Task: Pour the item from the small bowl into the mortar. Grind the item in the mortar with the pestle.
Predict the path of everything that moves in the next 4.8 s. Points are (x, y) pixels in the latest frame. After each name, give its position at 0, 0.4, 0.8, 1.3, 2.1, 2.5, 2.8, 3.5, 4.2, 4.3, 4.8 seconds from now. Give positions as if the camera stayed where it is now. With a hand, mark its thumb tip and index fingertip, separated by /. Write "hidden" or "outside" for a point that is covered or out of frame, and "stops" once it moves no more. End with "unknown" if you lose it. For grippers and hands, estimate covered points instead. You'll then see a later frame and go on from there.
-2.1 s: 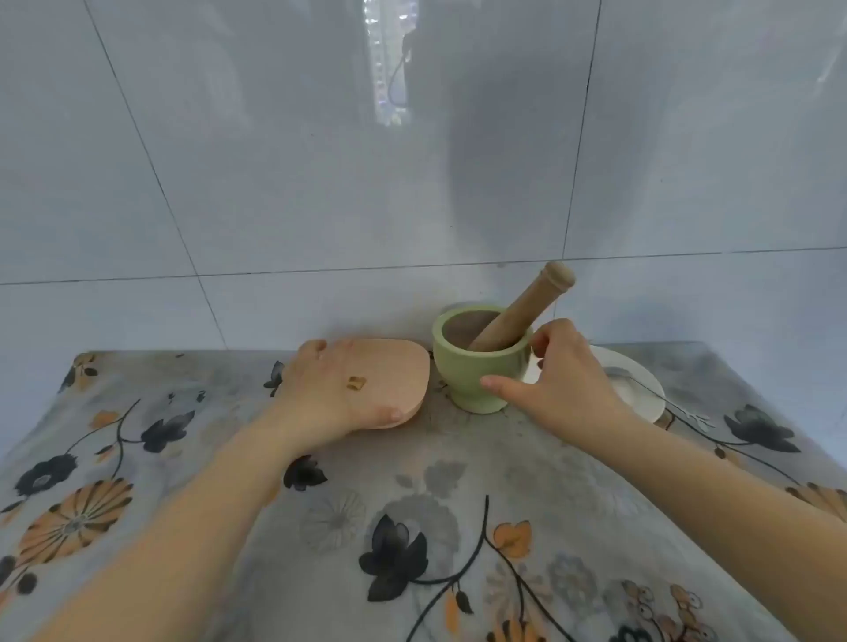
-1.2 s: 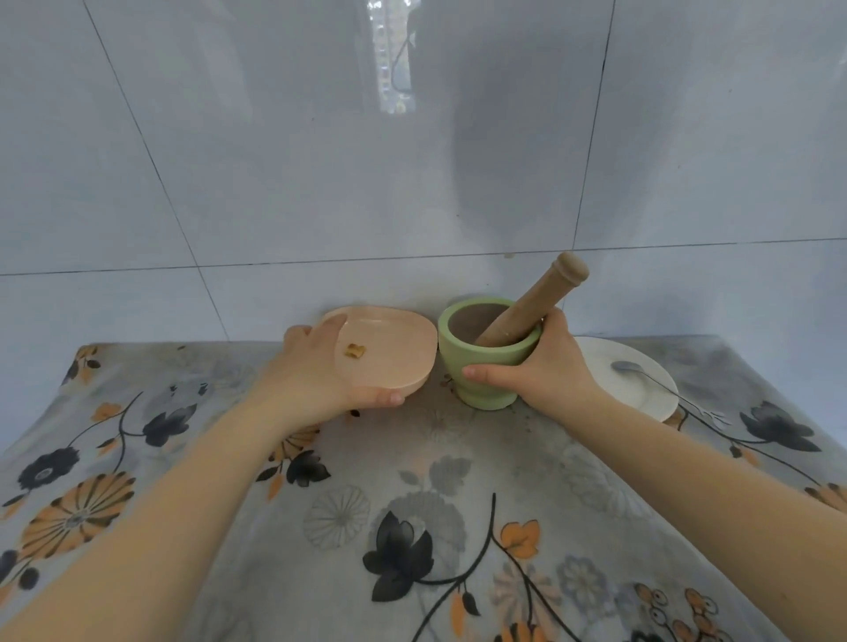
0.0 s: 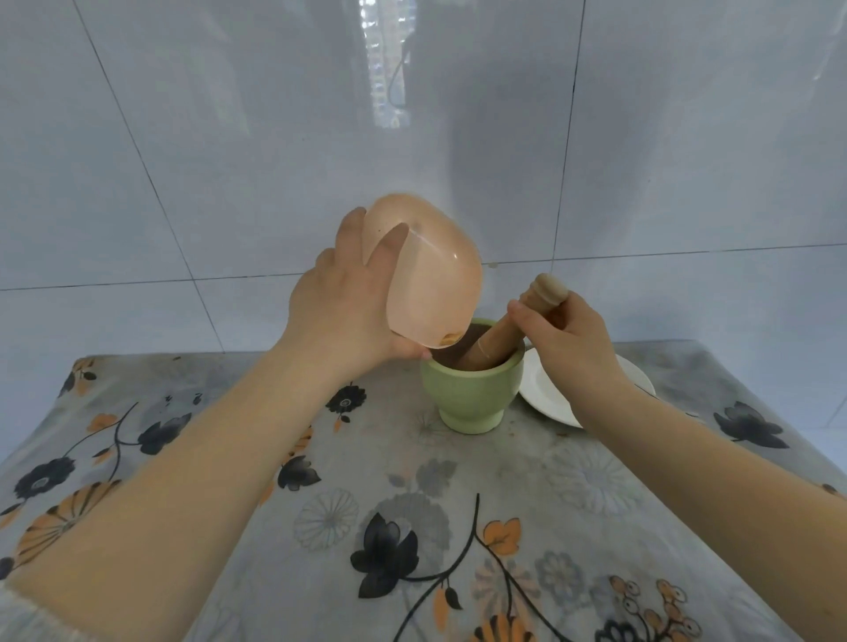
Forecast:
small peach bowl: (421, 271) (449, 256) (469, 254) (430, 253) (365, 376) stops
wooden pestle: (511, 327) (507, 326) (507, 318) (504, 311) (490, 310) (478, 312) (479, 310) (464, 310) (467, 313) (471, 313) (492, 305)
left hand: (434, 360)/(406, 226) (446, 332)/(435, 225) (432, 317)/(459, 227) (432, 336)/(408, 224) (401, 410)/(351, 345) (411, 428)/(357, 350) (431, 362)/(384, 310) (448, 298)/(459, 306) (447, 323)/(471, 314) stops
right hand: (514, 300)/(522, 298) (503, 302)/(514, 298) (498, 295)/(509, 284) (498, 284)/(506, 279) (484, 278)/(493, 281) (466, 284)/(480, 290) (466, 284)/(476, 269) (448, 234)/(454, 264) (465, 253)/(468, 267) (472, 252)/(471, 265) (483, 234)/(485, 256)

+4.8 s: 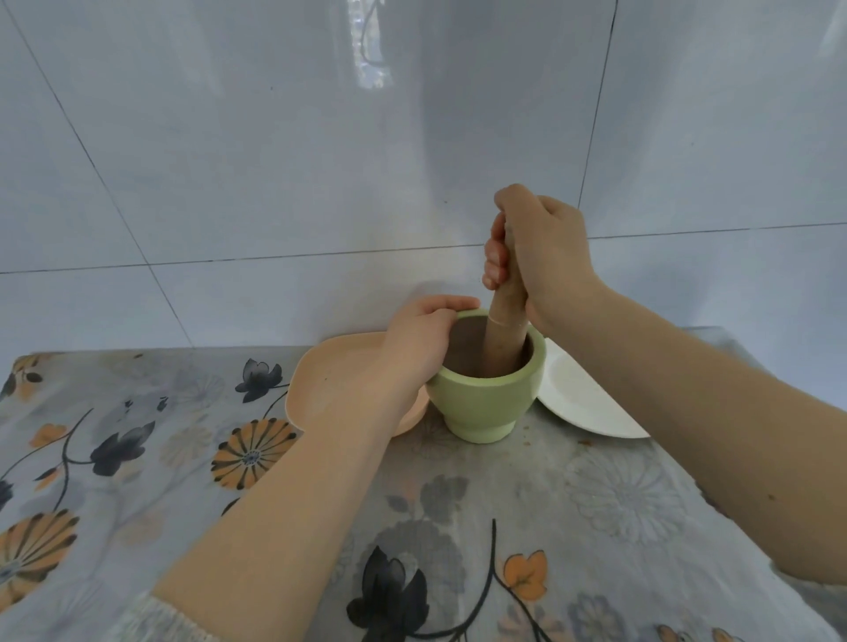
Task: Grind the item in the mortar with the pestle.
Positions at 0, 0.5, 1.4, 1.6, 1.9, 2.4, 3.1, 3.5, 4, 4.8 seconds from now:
wooden pestle: (510, 298) (494, 307) (479, 308) (481, 295) (473, 307) (466, 307) (485, 306) (482, 311) (482, 308) (465, 308)
left hand: (448, 314)/(487, 306) (449, 309)/(485, 301) (449, 313)/(474, 304) (449, 313)/(468, 307) (444, 313)/(465, 318) (445, 319)/(474, 315) (450, 313)/(474, 301) (449, 316)/(475, 308) (449, 313)/(469, 305) (436, 314)/(460, 316)
right hand: (498, 210)/(502, 238) (483, 225)/(485, 252) (456, 228)/(456, 254) (458, 207)/(467, 236) (444, 227)/(454, 255) (447, 230)/(443, 248) (464, 224)/(472, 251) (460, 234)/(467, 264) (461, 226)/(470, 257) (432, 227)/(444, 255)

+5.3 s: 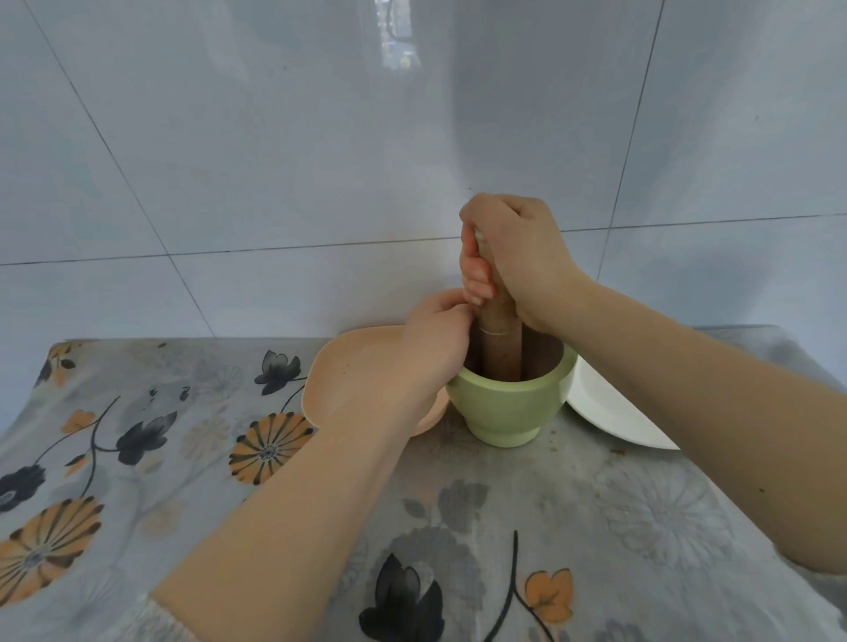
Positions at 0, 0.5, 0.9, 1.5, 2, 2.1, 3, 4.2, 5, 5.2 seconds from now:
wooden pestle: (496, 304) (520, 304) (531, 303) (511, 303) (493, 301) (489, 302) (534, 301) (494, 301) (507, 305) (522, 299)
left hand: (467, 305)/(490, 299) (470, 305)/(506, 307) (467, 306)/(507, 305) (467, 303)/(490, 294) (464, 299)/(489, 295) (461, 299)/(487, 298) (481, 310)/(505, 294) (468, 319)/(486, 311) (478, 305)/(493, 298) (472, 306)/(503, 300)
right hand: (463, 223)/(472, 250) (492, 220)/(501, 249) (514, 218)/(523, 249) (495, 215)/(503, 245) (469, 216)/(478, 248) (461, 217)/(472, 251) (519, 217)/(527, 239) (466, 215)/(476, 249) (469, 225)/(481, 249) (496, 220)/(505, 239)

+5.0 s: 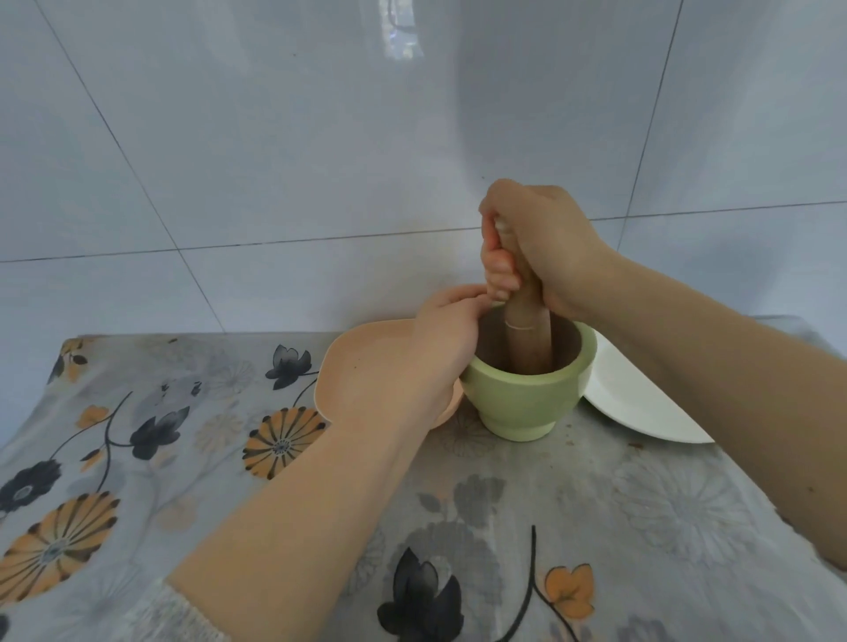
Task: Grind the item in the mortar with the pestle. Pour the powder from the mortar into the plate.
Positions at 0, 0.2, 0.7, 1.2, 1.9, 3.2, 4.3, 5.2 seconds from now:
green mortar: (525, 373) (525, 372) (522, 377) (522, 377) (527, 377) (553, 376) (587, 371) (641, 353)
wooden pestle: (523, 297) (538, 291) (519, 295) (525, 294) (592, 284) (716, 286) (781, 386) (789, 415)
small metal spoon: hidden hidden hidden hidden hidden (797, 419) hidden (805, 395)
left hand: (491, 297)/(508, 290) (485, 299)/(518, 291) (481, 302)/(510, 296) (484, 301)/(505, 290) (571, 363)/(491, 276) (606, 420)/(522, 306) (621, 340)/(550, 326) (667, 327)/(636, 307)
right hand: (484, 215)/(497, 240) (510, 209)/(520, 229) (512, 208)/(514, 235) (479, 226)/(513, 244) (589, 175)/(604, 208) (808, 166)/(802, 202) (754, 386)/(762, 361) (767, 397)/(758, 385)

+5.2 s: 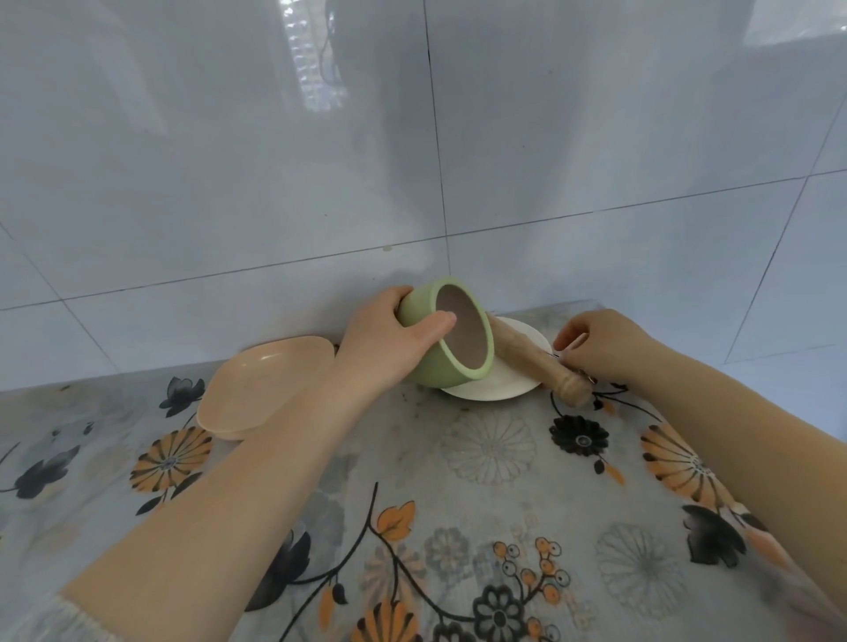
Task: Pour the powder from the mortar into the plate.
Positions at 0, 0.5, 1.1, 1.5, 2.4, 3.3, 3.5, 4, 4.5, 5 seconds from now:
green mortar: (443, 335) (440, 328) (466, 302) (471, 303) (437, 291) (433, 291) (431, 288) (434, 288) (449, 295) (464, 300)
small metal spoon: (562, 351) (554, 336) (548, 327) (543, 322) (491, 284) (447, 316) (447, 299) (433, 293) (451, 288) (486, 301)
left hand: (453, 313)/(438, 302) (470, 326)/(435, 267) (481, 346)/(477, 269) (457, 356)/(482, 279) (424, 278)/(413, 249) (400, 272)/(414, 255) (395, 267)/(412, 252) (396, 269)/(413, 255) (426, 274)/(433, 246) (462, 295)/(459, 243)
right hand: (561, 359)/(552, 352) (577, 330)/(556, 330) (575, 317)/(557, 320) (570, 320)/(549, 318) (510, 277)/(495, 281) (461, 304)/(457, 314) (465, 287)/(453, 300) (458, 293)/(439, 293) (475, 284)/(455, 283) (517, 305)/(508, 310)

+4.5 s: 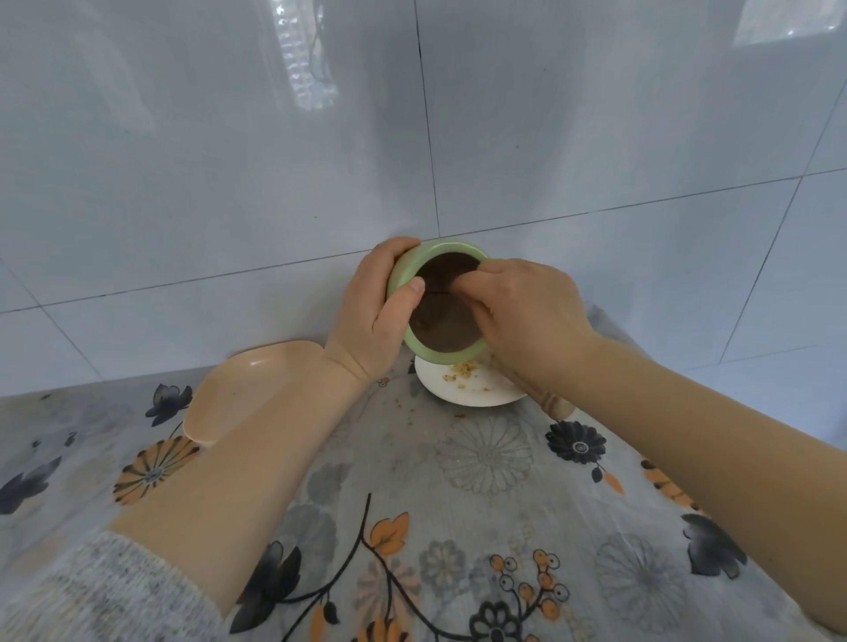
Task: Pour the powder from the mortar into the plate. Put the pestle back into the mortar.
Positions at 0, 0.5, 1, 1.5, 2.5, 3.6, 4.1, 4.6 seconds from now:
green mortar: (442, 299) (458, 305) (466, 285) (448, 287) (388, 338) (373, 349) stops
wooden pestle: (532, 385) (532, 385) (532, 385) (532, 385) (532, 385) (497, 380) (485, 364) (355, 315)
small metal spoon: (445, 293) (479, 305) (491, 308) (503, 311) (521, 335) (523, 347) stops
left hand: (418, 278)/(426, 249) (456, 300)/(452, 246) (462, 331)/(478, 259) (456, 311)/(444, 246) (360, 302)/(360, 312) (336, 315)/(345, 322) (328, 312)/(313, 324) (304, 309)/(311, 334)
right hand: (469, 288)/(449, 287) (512, 309)/(503, 314) (528, 323)/(526, 339) (525, 304)/(508, 302) (526, 324)/(535, 345) (496, 371)/(532, 353) (514, 344)/(547, 359) (424, 284)/(444, 276)

